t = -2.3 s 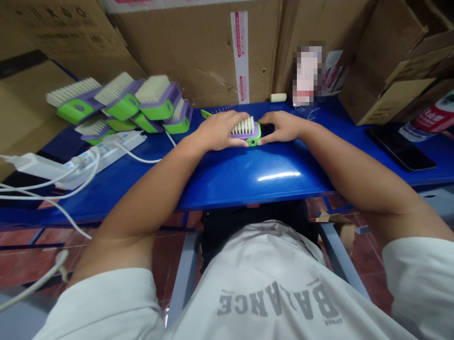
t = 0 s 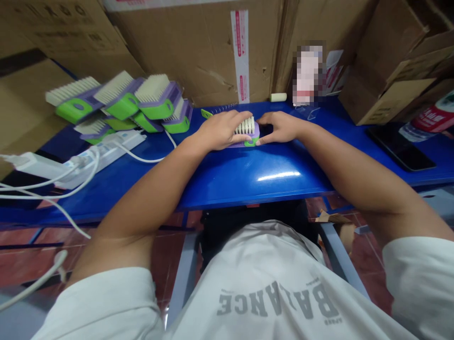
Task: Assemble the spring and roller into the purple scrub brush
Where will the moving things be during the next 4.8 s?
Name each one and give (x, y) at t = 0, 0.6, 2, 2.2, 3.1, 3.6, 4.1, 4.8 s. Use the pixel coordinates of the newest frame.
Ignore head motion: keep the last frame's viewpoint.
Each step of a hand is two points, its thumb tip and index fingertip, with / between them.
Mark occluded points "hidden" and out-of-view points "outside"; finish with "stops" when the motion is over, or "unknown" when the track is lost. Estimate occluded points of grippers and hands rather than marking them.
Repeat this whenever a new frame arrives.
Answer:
purple scrub brush: (237, 132) (236, 133) (235, 133) (235, 133) (235, 133) (235, 133) (244, 131) (252, 125)
left hand: (248, 138)/(250, 115) (245, 140)/(249, 115) (217, 108)/(220, 105) (216, 112)/(217, 107) (212, 120)/(218, 115) (215, 122)/(217, 118) (218, 124)/(218, 119) (219, 128)/(216, 120)
right hand: (252, 147)/(253, 134) (253, 147)/(251, 134) (264, 121)/(270, 97) (267, 117)/(276, 93) (279, 118)/(284, 109) (260, 124)/(251, 104) (253, 148)/(245, 121) (259, 140)/(255, 115)

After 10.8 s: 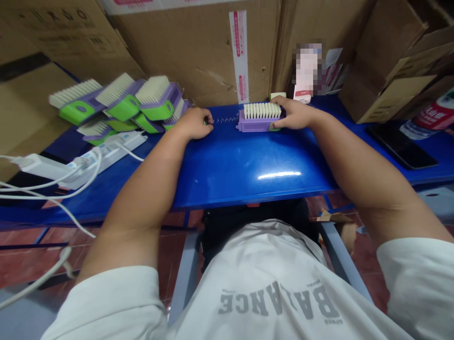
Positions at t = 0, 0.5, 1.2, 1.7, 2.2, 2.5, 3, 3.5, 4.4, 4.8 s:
left hand: (209, 129)/(213, 126) (212, 131)/(217, 123) (218, 131)/(221, 120) (217, 133)/(221, 121) (218, 133)/(221, 119) (219, 134)/(223, 119) (220, 134)/(224, 119) (222, 136)/(225, 119) stops

